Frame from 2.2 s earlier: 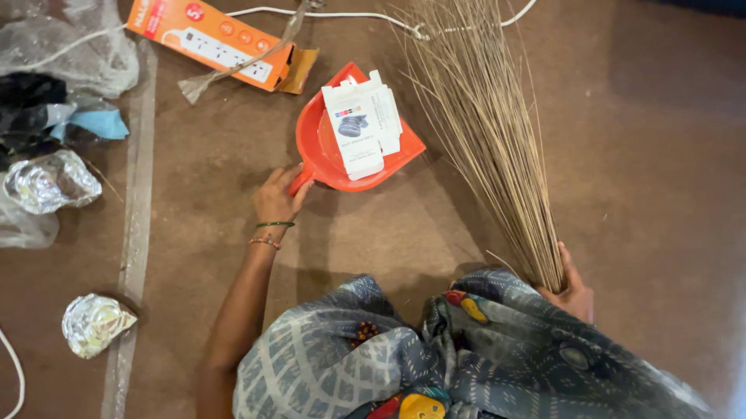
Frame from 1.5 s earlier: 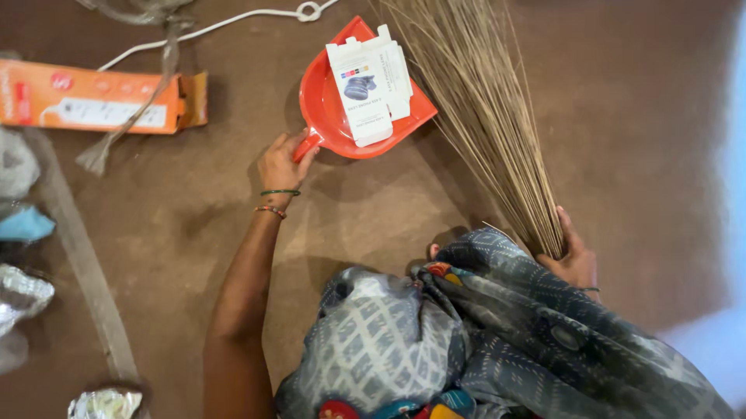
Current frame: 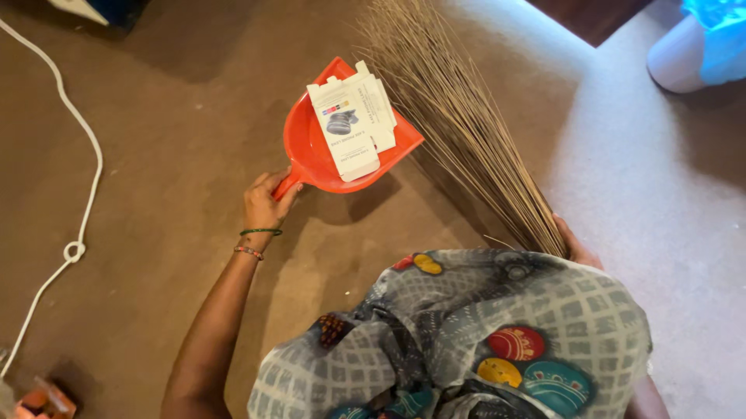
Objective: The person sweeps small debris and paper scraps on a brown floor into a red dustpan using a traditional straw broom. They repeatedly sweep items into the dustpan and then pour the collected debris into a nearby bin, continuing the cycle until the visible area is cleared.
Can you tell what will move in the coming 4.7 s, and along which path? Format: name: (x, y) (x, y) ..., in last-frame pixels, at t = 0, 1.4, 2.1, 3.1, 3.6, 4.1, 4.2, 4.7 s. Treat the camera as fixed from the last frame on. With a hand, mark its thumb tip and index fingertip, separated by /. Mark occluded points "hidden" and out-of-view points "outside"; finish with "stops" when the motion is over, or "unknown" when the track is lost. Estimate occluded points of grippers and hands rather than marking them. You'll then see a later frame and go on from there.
red dustpan: (347, 130) (577, 50) outside hidden hidden hidden outside (531, 63)
straw broom: (472, 134) (598, 186) (617, 156) (593, 157) (591, 166) (596, 171) (599, 174) (569, 178)
flattened white carton: (352, 120) (585, 42) outside hidden hidden hidden hidden hidden
left hand: (300, 184)/(288, 167) (516, 84)/(508, 68) (587, 9)/outside unknown
right hand: (543, 263)/(560, 214) (622, 280)/(648, 239) (657, 236)/(674, 193) (650, 241)/(660, 202) (644, 254)/(653, 214) (644, 258)/(657, 215) (645, 257)/(659, 215) (611, 272)/(628, 228)

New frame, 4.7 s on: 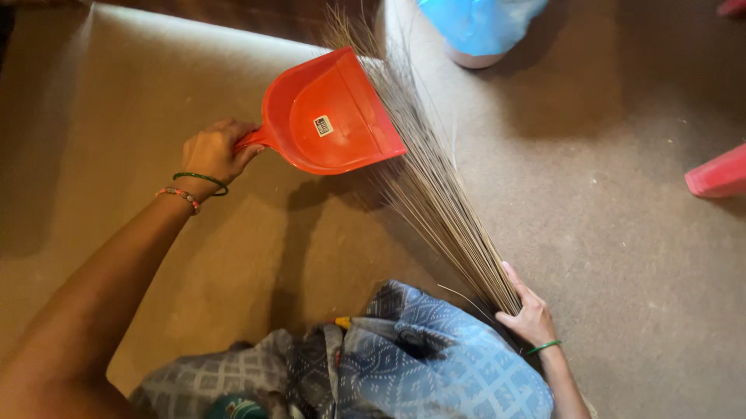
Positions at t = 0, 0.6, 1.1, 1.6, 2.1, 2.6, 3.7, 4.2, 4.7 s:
red dustpan: (329, 114) (216, 194) (91, 270) (90, 280) (43, 310) (28, 364) outside outside outside
straw broom: (443, 209) (341, 232) (243, 261) (211, 256) (179, 262) (163, 246) outside outside outside
left hand: (263, 148)/(255, 126) (152, 247)/(140, 225) (37, 345)/(19, 328) (53, 354)/(38, 340) (43, 387)/(22, 379) outside outside outside outside
right hand: (499, 314)/(509, 261) (428, 331)/(426, 283) (343, 341)/(338, 295) (329, 338)/(318, 293) (310, 296)/(281, 256) (298, 251)/(251, 222) (108, 323)/(31, 299) (85, 306)/(16, 286) (93, 275)/(21, 263)

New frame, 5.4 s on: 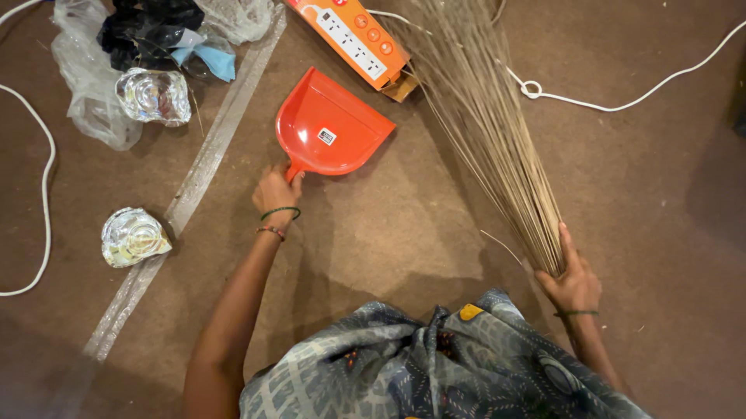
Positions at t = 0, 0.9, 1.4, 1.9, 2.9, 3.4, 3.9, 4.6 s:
red dustpan: (330, 126) (320, 131) (320, 134) (318, 140) (318, 146) (314, 150) (310, 147) (315, 130)
straw broom: (495, 140) (488, 169) (449, 181) (457, 166) (483, 177) (481, 181) (454, 153) (461, 106)
orange power strip box: (353, 41) (330, 64) (331, 65) (328, 65) (324, 64) (327, 67) (332, 60) (357, 44)
left hand: (302, 174)/(289, 163) (288, 171)/(274, 158) (289, 173)/(274, 161) (289, 179)/(274, 166) (284, 196)/(276, 183) (270, 192)/(265, 174) (263, 189)/(257, 172) (261, 164)/(260, 146)
right hand: (537, 273)/(566, 224) (535, 308)/(559, 258) (515, 311)/(527, 259) (508, 301)/(527, 254) (538, 315)/(557, 263) (534, 314)/(554, 269) (516, 301)/(535, 253) (511, 220)/(526, 172)

